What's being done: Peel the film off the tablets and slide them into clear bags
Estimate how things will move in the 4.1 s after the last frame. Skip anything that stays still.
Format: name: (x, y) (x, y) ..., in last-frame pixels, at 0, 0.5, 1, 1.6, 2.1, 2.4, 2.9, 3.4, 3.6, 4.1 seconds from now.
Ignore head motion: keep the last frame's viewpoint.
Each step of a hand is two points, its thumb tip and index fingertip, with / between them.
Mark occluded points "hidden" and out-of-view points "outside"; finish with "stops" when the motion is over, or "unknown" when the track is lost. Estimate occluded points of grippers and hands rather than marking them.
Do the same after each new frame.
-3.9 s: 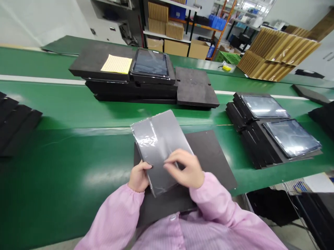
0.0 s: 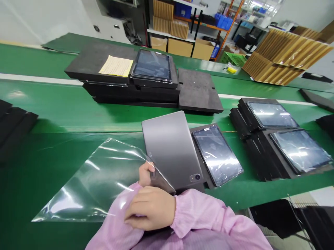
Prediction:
grey tablet: hidden (170, 148) (177, 155) (173, 176) (172, 168) (173, 168) (170, 169) (198, 179) (206, 184) (204, 190)
grey tablet: (216, 154) (216, 154) (216, 154) (216, 154) (216, 154) (216, 154) (216, 154) (224, 139) (224, 140) (225, 143)
black foam tray: (198, 165) (198, 165) (198, 165) (198, 165) (198, 165) (198, 165) (198, 164) (209, 156) (216, 160) (217, 162)
clear back film: (99, 186) (126, 158) (177, 155) hidden hidden hidden hidden hidden hidden hidden
clear screen film: hidden hidden hidden (173, 176) (172, 168) (173, 168) (170, 169) (198, 179) (206, 184) (204, 190)
clear screen film: (216, 154) (216, 154) (216, 154) (216, 154) (216, 154) (216, 154) (216, 154) (224, 139) (224, 140) (225, 143)
right hand: (119, 223)/(123, 222) (153, 189)/(154, 195) (193, 159)/(188, 153) (173, 200)/(164, 182) unknown

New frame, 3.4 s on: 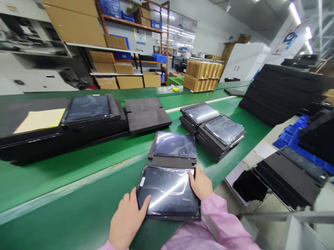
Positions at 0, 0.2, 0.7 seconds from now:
grey tablet: (168, 191) (175, 191) (172, 198)
clear screen film: (168, 191) (175, 191) (172, 198)
right hand: (191, 172)/(194, 168) (196, 175)/(201, 170) (198, 178)/(201, 178)

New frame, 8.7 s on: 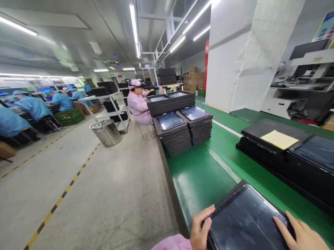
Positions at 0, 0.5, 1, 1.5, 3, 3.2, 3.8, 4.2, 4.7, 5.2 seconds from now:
grey tablet: (249, 226) (251, 228) (253, 234) (245, 238) (246, 232) (245, 233) (253, 233) stops
black foam tray: (277, 219) (281, 221) (292, 231) outside stops
clear screen film: (249, 226) (251, 228) (253, 235) (247, 234) (248, 226) (237, 219) (253, 233) stops
left hand: (208, 217)/(212, 210) (212, 220)/(214, 214) outside/(212, 213) (209, 228)/(210, 213) (214, 215)/(214, 204) (213, 215)/(215, 201) (220, 223)/(230, 213) outside outside outside

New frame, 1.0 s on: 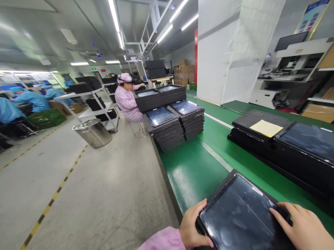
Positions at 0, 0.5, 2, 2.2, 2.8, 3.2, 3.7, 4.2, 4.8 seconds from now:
grey tablet: (245, 219) (239, 223) (239, 218) (239, 219) (245, 219) stops
black foam tray: (279, 212) outside stops
clear screen film: (245, 219) (241, 220) (241, 213) (231, 208) (245, 219) stops
left hand: outside/(208, 204) (206, 219)/(205, 204) (209, 206)/(210, 195) (209, 205)/(210, 193) (215, 213)/(225, 202) outside outside outside outside

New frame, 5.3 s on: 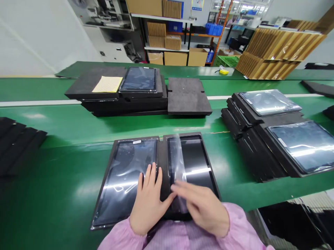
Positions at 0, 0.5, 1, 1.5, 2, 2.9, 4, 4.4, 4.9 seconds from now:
grey tablet: (127, 181) (127, 181) (127, 181) (127, 181) (127, 181) (124, 187) (160, 151) (187, 154) (194, 151)
grey tablet: (192, 169) (192, 169) (192, 169) (192, 170) (138, 192) (123, 189) (159, 168) (177, 156) (184, 153)
clear screen film: (178, 170) (138, 218) (190, 171) (192, 169) (140, 188) (125, 187) (160, 165) (175, 154) (180, 152)
left hand: (170, 190)/(162, 168) (171, 190)/(162, 168) (170, 190)/(164, 171) (182, 183)/(173, 165) (115, 203)/(123, 184) (114, 176)/(118, 172) (93, 138)/(124, 126) (174, 85)/(176, 113) (180, 86)/(179, 113)
right hand: (189, 201)/(172, 183) (193, 246)/outside (213, 173)/(211, 163) (204, 171)/(207, 162) (157, 183)/(164, 182) (148, 181)/(158, 182) (178, 168)/(171, 147) (185, 190)/(183, 145) (195, 167)/(194, 140)

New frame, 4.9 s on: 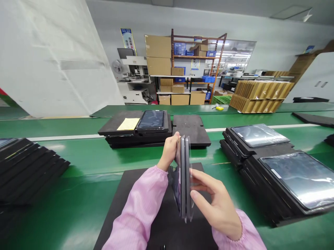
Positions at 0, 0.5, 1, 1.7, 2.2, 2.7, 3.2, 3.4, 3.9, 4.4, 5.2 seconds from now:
grey tablet: (188, 177) (190, 175) (192, 173) (190, 173) (190, 173) (192, 176) (193, 182) (194, 187) (195, 184) (206, 171) (217, 174)
grey tablet: (181, 178) (182, 176) (183, 174) (182, 174) (182, 175) (183, 178) (184, 182) (185, 187) (185, 185) (193, 172) (196, 173)
clear screen film: (178, 178) (180, 176) (181, 176) (180, 176) (180, 176) (181, 178) (182, 182) (183, 187) (184, 185) (193, 172) (196, 173)
left hand: (179, 130)/(180, 147) (180, 130)/(177, 147) (181, 130)/(178, 147) (180, 129)/(176, 147) (180, 130)/(178, 147) (181, 129)/(184, 148) (183, 132)/(186, 148) (184, 135)/(187, 153) (181, 135)/(185, 152) (186, 132)/(190, 148) (195, 135)/(199, 147)
right hand: (191, 192)/(187, 168) (194, 190)/(187, 166) (190, 210)/(187, 169) (185, 212)/(182, 168) (193, 196)/(183, 167) (193, 206)/(187, 174) (193, 199)/(188, 178) (192, 202)/(189, 183) (192, 192)/(189, 177) (212, 174)/(197, 164) (219, 173)/(213, 184)

